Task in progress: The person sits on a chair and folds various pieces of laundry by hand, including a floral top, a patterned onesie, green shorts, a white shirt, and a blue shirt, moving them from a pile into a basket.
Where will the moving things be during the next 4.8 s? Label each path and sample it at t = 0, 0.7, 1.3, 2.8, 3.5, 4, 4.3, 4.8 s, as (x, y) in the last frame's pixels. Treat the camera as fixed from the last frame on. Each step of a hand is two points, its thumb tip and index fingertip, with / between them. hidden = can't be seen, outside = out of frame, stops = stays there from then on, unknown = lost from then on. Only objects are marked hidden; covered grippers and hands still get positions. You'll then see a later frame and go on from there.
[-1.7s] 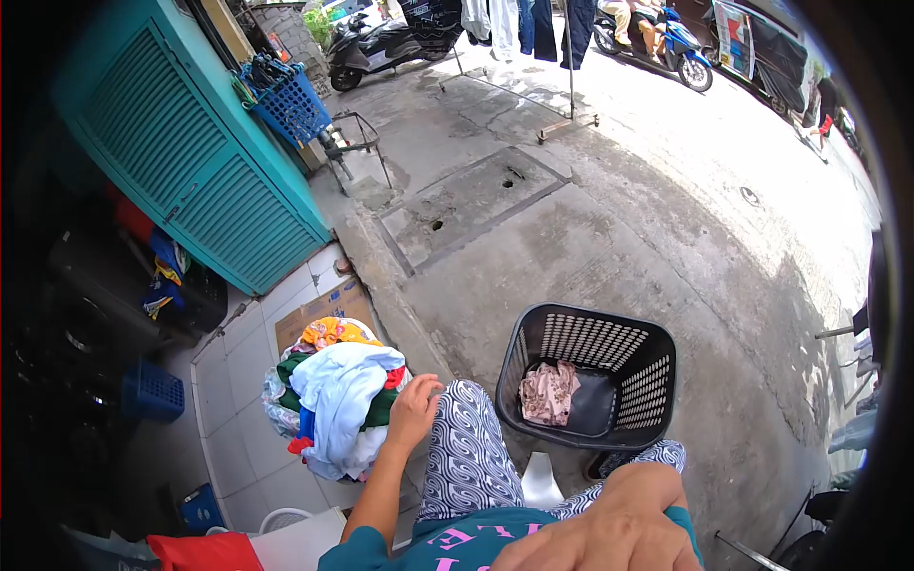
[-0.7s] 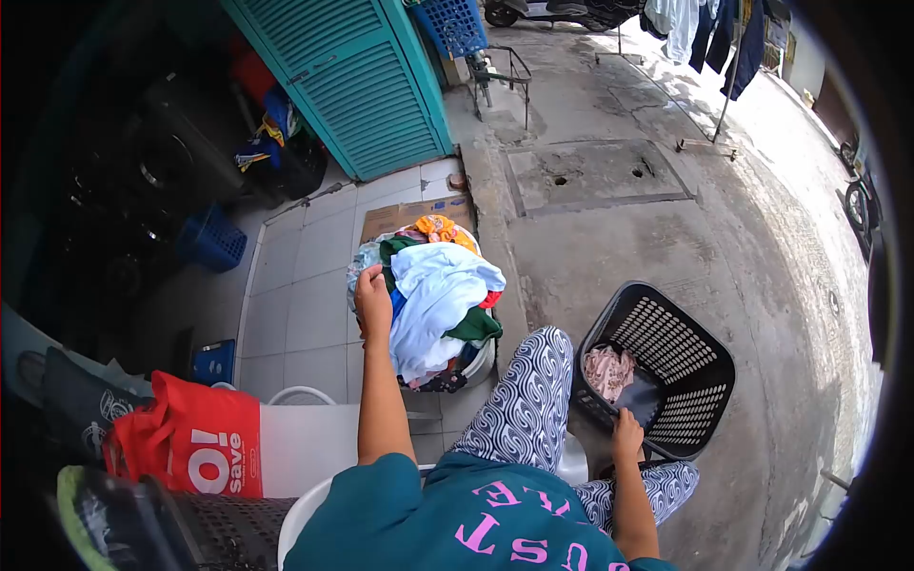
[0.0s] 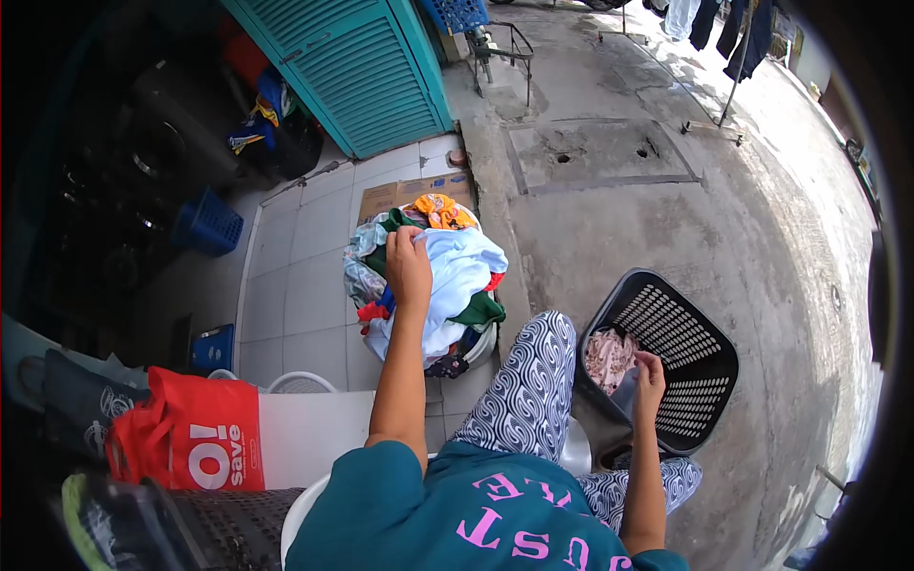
light blue T-shirt with pink print: (447, 280) (535, 388) (553, 395) (645, 343) (648, 369) (648, 360) (636, 374) (636, 374)
blue pants with red waistband and cuffs: (381, 304) (534, 343) (410, 291) (456, 321) (456, 321) (456, 321) (456, 321) (449, 329)
left hand: (421, 240)/(416, 236) (598, 421)/(605, 400) (356, 211)/(354, 214) (636, 261)/(644, 247) (633, 315)/(636, 309) (619, 334)/(618, 334) (621, 342)/(625, 340) (500, 318)/(506, 308)
right hand: (644, 363)/(642, 359) (592, 387)/(590, 376) (641, 400)/(635, 393) (739, 375)/(738, 368) (713, 401)/(716, 396) (697, 405)/(696, 402) (680, 407)/(679, 402) (524, 434)/(533, 424)

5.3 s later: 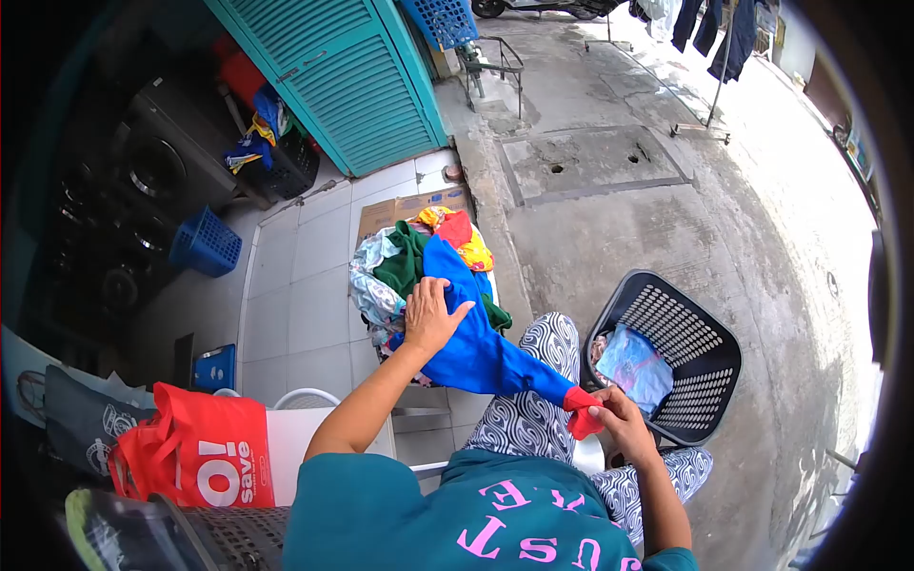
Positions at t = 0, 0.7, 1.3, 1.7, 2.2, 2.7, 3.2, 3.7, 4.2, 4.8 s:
blue pants with red waistband and cuffs: (474, 343) (639, 331) (737, 379) (719, 376) (715, 354) (717, 353) (728, 339) (759, 296) (769, 281) (753, 238)
left hand: (467, 308)/(445, 281) (646, 268)/(660, 282) (764, 364)/(787, 298) (723, 330)/(737, 323) (725, 309)/(728, 301) (741, 317)/(740, 288) (720, 309)/(725, 295) (673, 317)/(675, 310) (655, 330)/(652, 326) (673, 321)/(680, 319)
right hand: (591, 410)/(593, 404) (665, 407)/(725, 369) (766, 327)/(771, 324) (751, 369)/(762, 352) (760, 361)/(763, 351) (753, 321)/(748, 317) (766, 299)/(765, 288) (794, 233)/(792, 221) (815, 211)/(810, 215) (850, 197)/(847, 174)

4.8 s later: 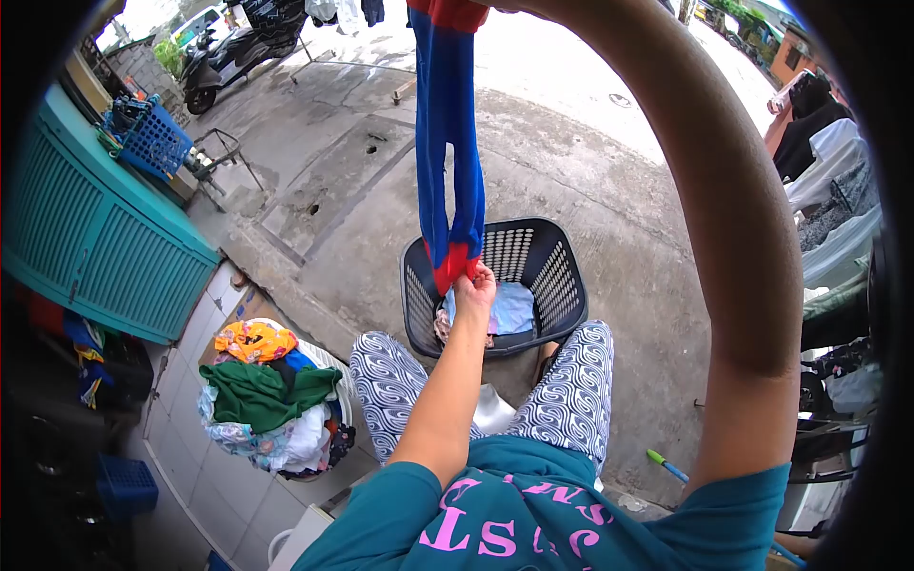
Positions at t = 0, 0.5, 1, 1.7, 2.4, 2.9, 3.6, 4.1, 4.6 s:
blue pants with red waistband and cuffs: (448, 143) (474, 131) (499, 130) (521, 208) (471, 273) (506, 286) (479, 318) stops
left hand: (460, 259)/(464, 253) (419, 275)/(444, 253) (452, 274)/(474, 270) (348, 261)/(348, 256) (498, 275)/(477, 240) (376, 312)/(367, 288) (389, 356)/(381, 334) (280, 372)/(265, 361) (256, 344)/(245, 338)
right hand: (472, 18)/(459, 2) outside outside (666, 145)/(665, 126) (483, 239)/(482, 236) (507, 269)/(516, 254) (541, 293)/(545, 280) (489, 340)/(492, 340) (499, 341)/(494, 338)

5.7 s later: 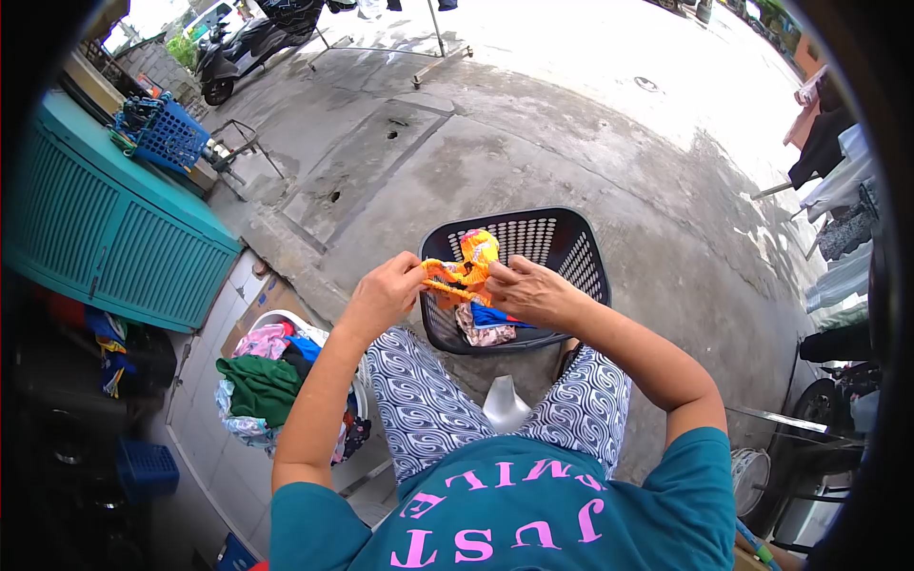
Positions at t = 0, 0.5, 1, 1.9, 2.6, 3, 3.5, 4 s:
orange patterned shorts: (463, 271) (482, 297) (479, 271) (493, 284) (520, 290) (529, 271) (524, 309) (524, 309)
left hand: (419, 289)/(422, 279) (427, 275)/(429, 265) (440, 281)/(441, 273) (489, 271)/(479, 236) (427, 329)/(423, 314) (428, 328)/(425, 316) (434, 358)/(426, 348) (271, 367)/(249, 369)
right hand: (508, 305)/(506, 300) (518, 272)/(520, 263) (529, 267)/(532, 258) (504, 274)/(494, 230) (525, 261)/(523, 247) (541, 311)/(539, 298) (547, 338)/(551, 335) (549, 338)/(550, 335)

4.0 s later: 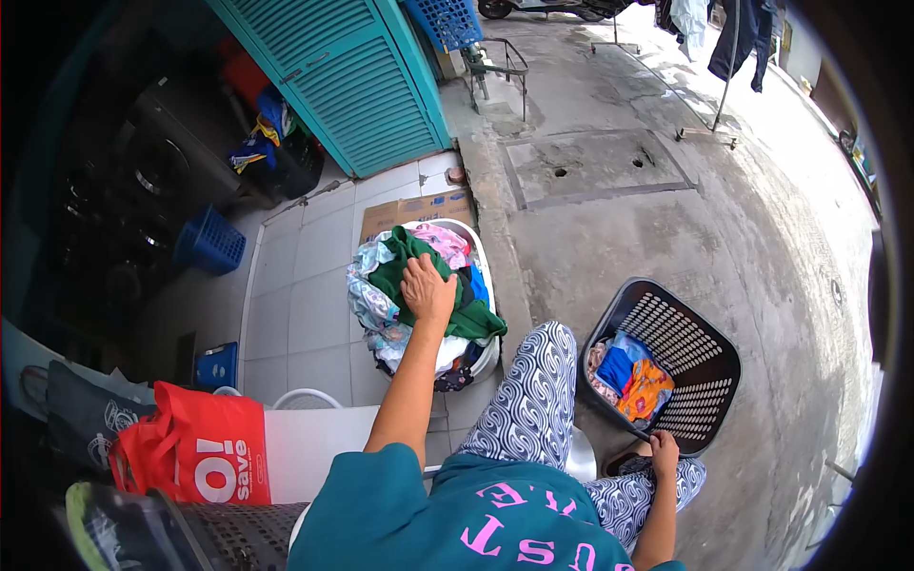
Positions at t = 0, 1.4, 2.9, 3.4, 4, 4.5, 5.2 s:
light blue cartoon-print top: (370, 297) (336, 230) (556, 297) (556, 354) (560, 349) (552, 333) (605, 226)
left hand: (448, 274)/(428, 260) (293, 208)/(304, 197) (406, 160)/(397, 164) (520, 400)/(527, 366) (553, 387)/(558, 374) (505, 312)/(513, 308) (525, 167)/(526, 162)
right hand: (654, 438)/(656, 436) (638, 365)/(633, 361) (702, 355)/(709, 336) (558, 420)/(570, 392) (593, 403)/(592, 394) (638, 381)/(635, 373) (762, 275)/(759, 269)

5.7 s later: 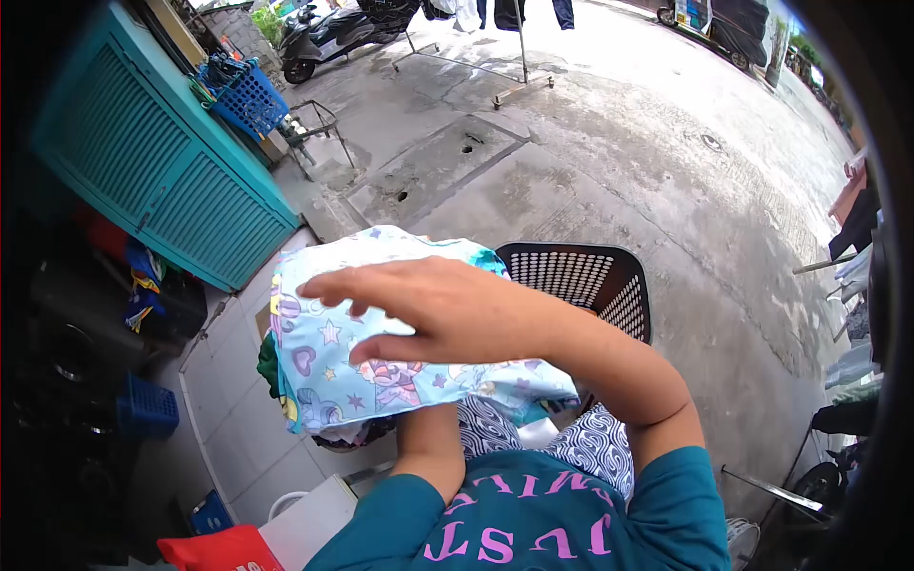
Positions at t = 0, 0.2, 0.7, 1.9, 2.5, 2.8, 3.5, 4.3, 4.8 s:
light blue cartoon-print top: (386, 335) (429, 314) (504, 300) (551, 335) (548, 326) (548, 326) (548, 326) (548, 326) hidden
dark green shorts: (269, 364) (269, 364) (269, 364) (269, 364) (269, 364) (269, 364) (222, 338) (480, 366) (503, 349)
left hand: (332, 284)/(322, 269) (386, 278)/(384, 259) (469, 298)/(494, 291) (508, 290)/(506, 283) (499, 321)/(504, 314) (463, 329)/(465, 321) (242, 332)/(238, 328) (486, 374)/(494, 358) (508, 329)/(514, 312)
right hand: (362, 389)/(317, 331) (468, 195)/(465, 180) (572, 191)/(576, 192) (637, 307)/(637, 303) (624, 343)/(621, 341) (602, 340)/(600, 336) (515, 319)/(512, 319) (554, 321)/(523, 339) (570, 286)/(558, 296)

